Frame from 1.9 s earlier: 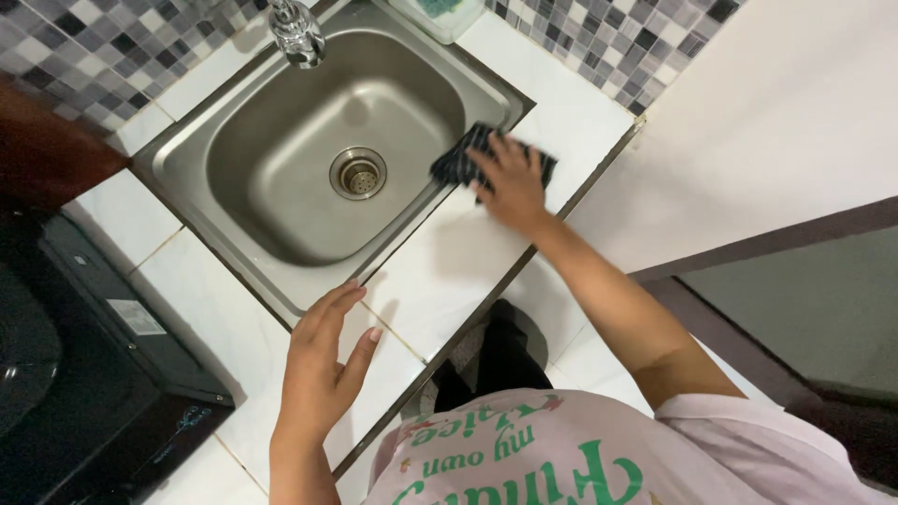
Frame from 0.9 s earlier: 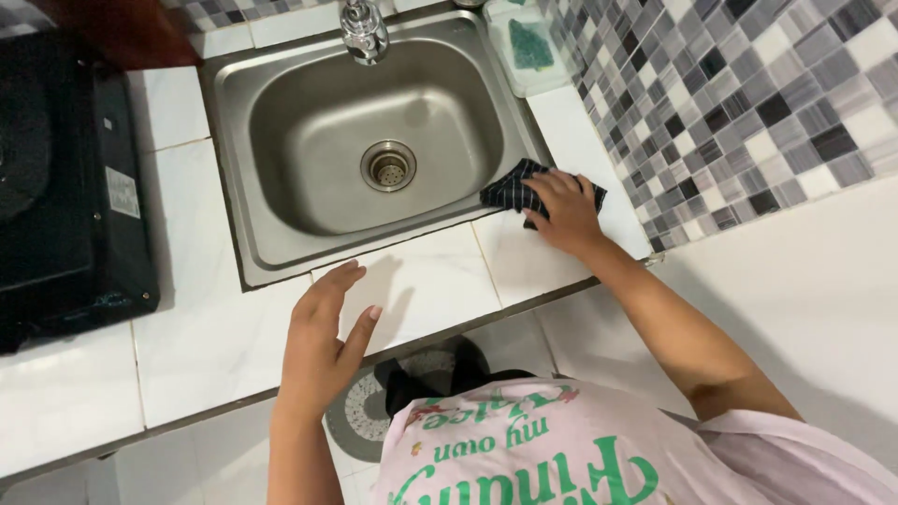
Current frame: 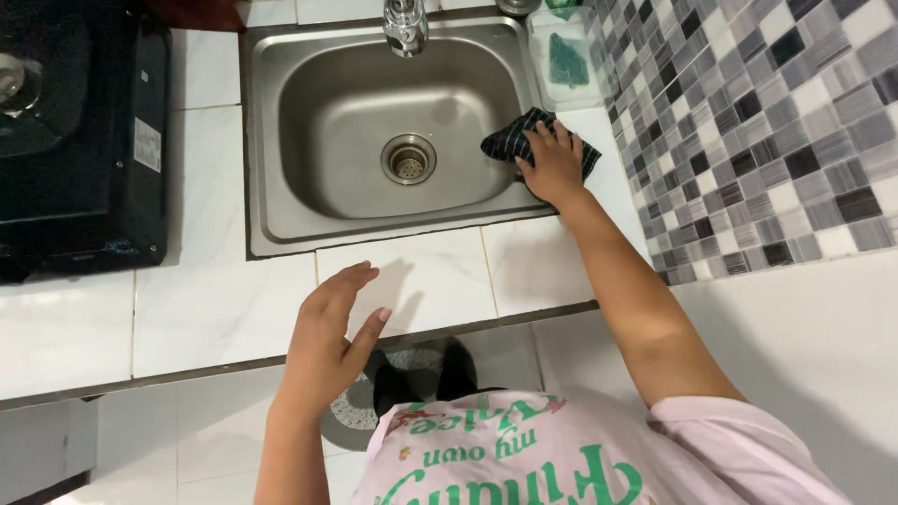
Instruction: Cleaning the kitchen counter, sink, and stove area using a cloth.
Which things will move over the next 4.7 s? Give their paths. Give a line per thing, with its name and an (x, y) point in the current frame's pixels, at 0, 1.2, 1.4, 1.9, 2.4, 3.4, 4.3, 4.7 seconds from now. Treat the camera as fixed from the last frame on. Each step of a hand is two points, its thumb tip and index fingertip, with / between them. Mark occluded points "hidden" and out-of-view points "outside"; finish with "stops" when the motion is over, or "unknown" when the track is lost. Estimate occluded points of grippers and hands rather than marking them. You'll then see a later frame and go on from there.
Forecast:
black striped cloth: (540, 144) (463, 246) (541, 226) (363, 276) (293, 336) (76, 419) (159, 299) (158, 272)
black single-burner gas stove: (67, 126) (67, 126) (67, 126) (67, 126) (67, 126) (67, 126) (67, 126) outside
left hand: (386, 310)/(373, 273) (360, 328)/(348, 289) (347, 344)/(335, 305) (229, 443)/(201, 411) outside outside outside outside
right hand: (519, 159)/(528, 131) (456, 271)/(454, 234) (525, 241)/(535, 207) (352, 302)/(347, 262) (312, 367)/(271, 339) (104, 449)/(47, 426) (161, 334)/(137, 297) (146, 307)/(127, 265)

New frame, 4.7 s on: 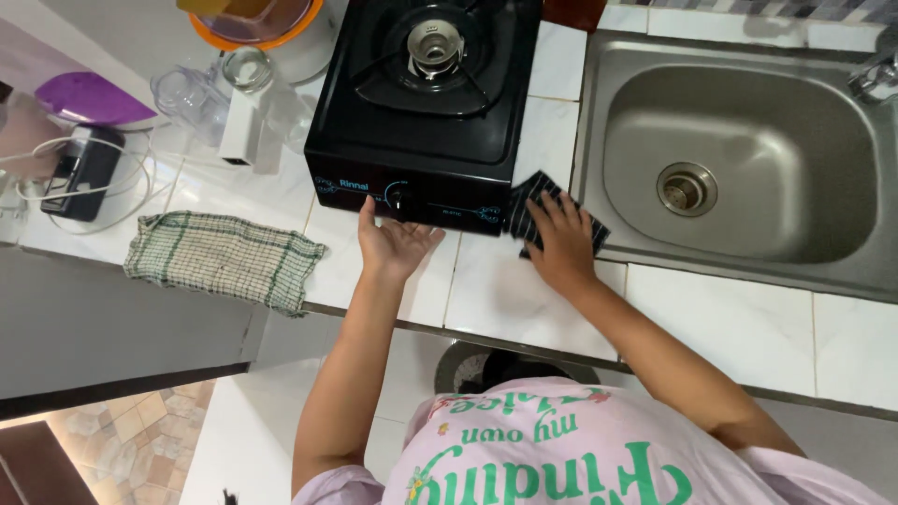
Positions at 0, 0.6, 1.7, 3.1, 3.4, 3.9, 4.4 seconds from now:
black striped cloth: (553, 216) (550, 156) (462, 174) hidden hidden (321, 171) (421, 207)
black single-burner gas stove: (427, 98) (422, 72) (403, 88) (382, 61) stops
left hand: (368, 199)/(416, 197) (352, 170)/(419, 175) (311, 113)/(374, 101) (293, 82)/(375, 91) (293, 77)/(377, 92) (286, 74)/(366, 95) (283, 72)/(360, 92)
right hand: (525, 244)/(530, 202) (521, 182)/(518, 148) (454, 187)/(460, 153) (390, 216)/(334, 189) (322, 220)/(266, 187) (328, 238)/(289, 204) (445, 232)/(406, 205)

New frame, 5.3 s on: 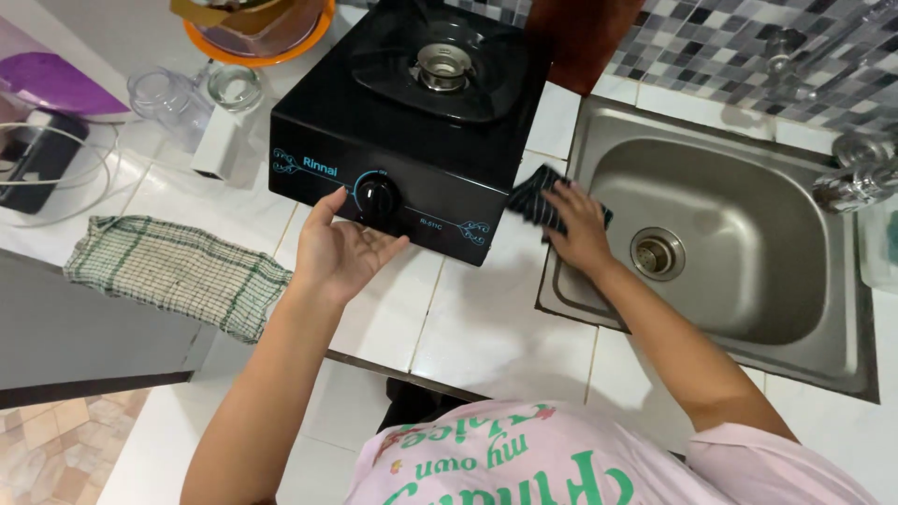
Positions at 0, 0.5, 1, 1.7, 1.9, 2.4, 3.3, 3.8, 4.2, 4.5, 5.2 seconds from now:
black striped cloth: (556, 205) (579, 152) (574, 172) (568, 232) (573, 220) (583, 145) (565, 246) (577, 361) (755, 387) (613, 313) (573, 347)
black single-burner gas stove: (421, 119) (433, 115) (442, 125) (444, 143) (442, 141) (425, 149) (448, 151) stops
left hand: (341, 190)/(390, 206) (357, 180)/(406, 201) (374, 201)/(418, 216) (386, 236)/(419, 244) (387, 233)/(420, 240) (361, 242)/(393, 255) (496, 289)/(478, 235) (543, 251)/(558, 204) (555, 263)/(559, 215) (528, 354)/(520, 304) (455, 393)/(443, 345)
right hand: (544, 230)/(545, 192) (556, 165)/(570, 134) (554, 185)/(567, 154) (550, 253)/(559, 217) (552, 239)/(563, 205) (563, 157)/(580, 127) (538, 263)/(553, 226) (557, 397)/(560, 348) (718, 376)/(762, 361) (587, 321)/(604, 296) (538, 360)/(566, 323)

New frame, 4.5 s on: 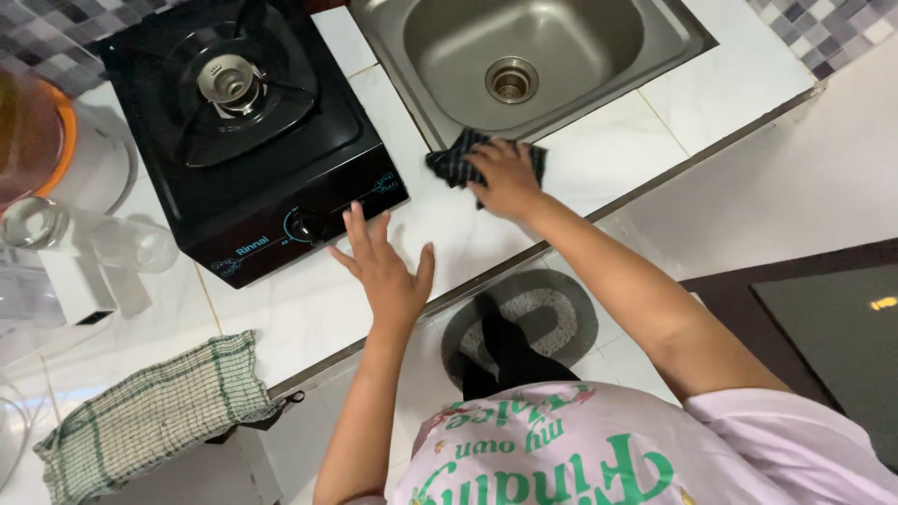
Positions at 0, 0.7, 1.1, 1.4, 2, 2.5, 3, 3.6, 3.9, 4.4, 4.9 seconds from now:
black striped cloth: (485, 164) (472, 214) (688, 166) (658, 169) (768, 128) (834, 98) (798, 47) (802, 44) (747, 121) (511, 267) (487, 315)
left hand: (429, 247)/(385, 213) (392, 322)/(347, 294) (464, 301)/(427, 266) (531, 260)/(504, 221) (644, 189)/(625, 142) (758, 117)/(749, 66) (773, 100)/(761, 53) (683, 110)/(667, 76) (634, 147)/(616, 109) (580, 290)/(555, 250) (453, 412)/(414, 379)
right hand: (471, 187)/(470, 157) (455, 246)/(450, 201) (664, 185)/(687, 151) (631, 193)/(657, 155) (737, 154)/(768, 116) (795, 125)/(832, 84) (779, 77)/(786, 32) (778, 65)/(797, 26) (732, 150)/(732, 109) (514, 310)/(479, 286) (505, 342)/(465, 329)

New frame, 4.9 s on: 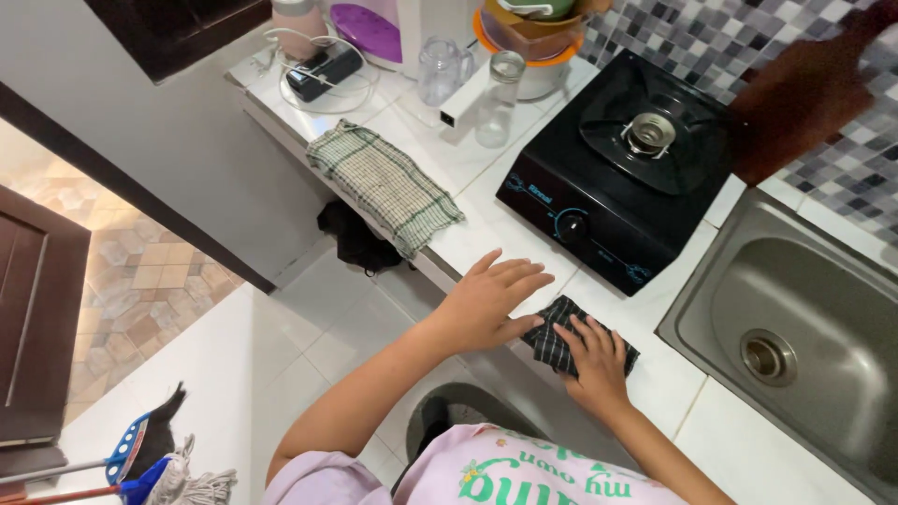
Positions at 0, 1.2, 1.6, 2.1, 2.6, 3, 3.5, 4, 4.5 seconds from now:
black striped cloth: (578, 341) (797, 407) (699, 364) outside outside outside outside outside outside
left hand: (536, 323)/(549, 276) (532, 302)/(541, 269) (647, 359)/(665, 330) (879, 504)/outside outside outside outside outside outside
right hand: (560, 372)/(557, 327) (761, 386)/(814, 386) (753, 380)/(754, 367) outside outside outside outside outside outside

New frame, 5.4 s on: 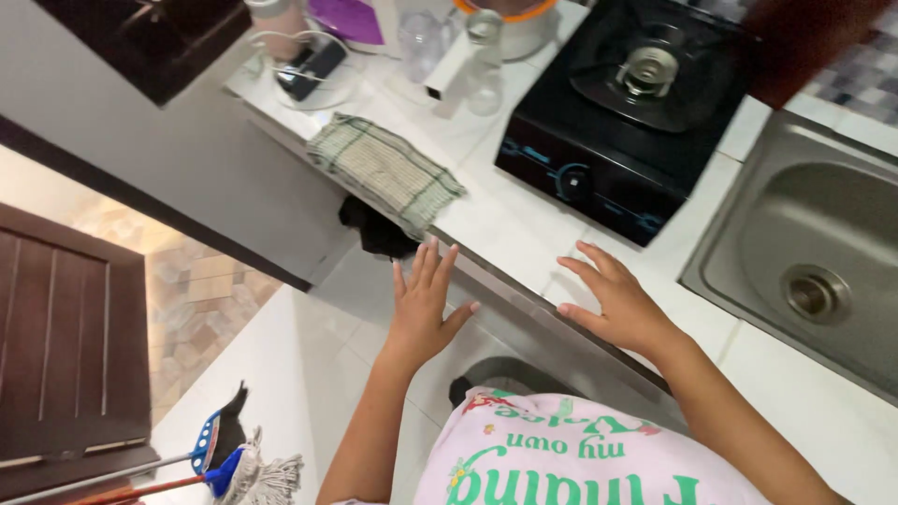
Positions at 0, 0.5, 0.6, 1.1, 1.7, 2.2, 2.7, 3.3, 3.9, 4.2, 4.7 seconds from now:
green and white checked towel: (384, 171) (321, 154) (320, 147) (249, 104) (370, 121) (347, 119) (469, 138) (512, 14) (555, 23) (609, 42) (717, 56)
left hand: (477, 307)/(453, 248) (284, 336)/(245, 301) (263, 339)/(224, 309) (218, 234)/(193, 210) (237, 140)/(229, 109) (286, 108)/(298, 74) (307, 102)/(325, 76) (370, 107)/(387, 81) (444, 81)/(460, 52) (529, 61)/(550, 26) (618, 32)/(620, 5)
right hand: (563, 309)/(562, 261) (341, 210)/(333, 170) (328, 191)/(327, 150) (248, 132)/(243, 104) (391, 150)/(417, 124) (347, 161)/(359, 138) (483, 152)/(501, 134) (527, 58)/(551, 49) (541, 51)/(565, 31) (585, 92)/(613, 67) (684, 83)/(722, 65)

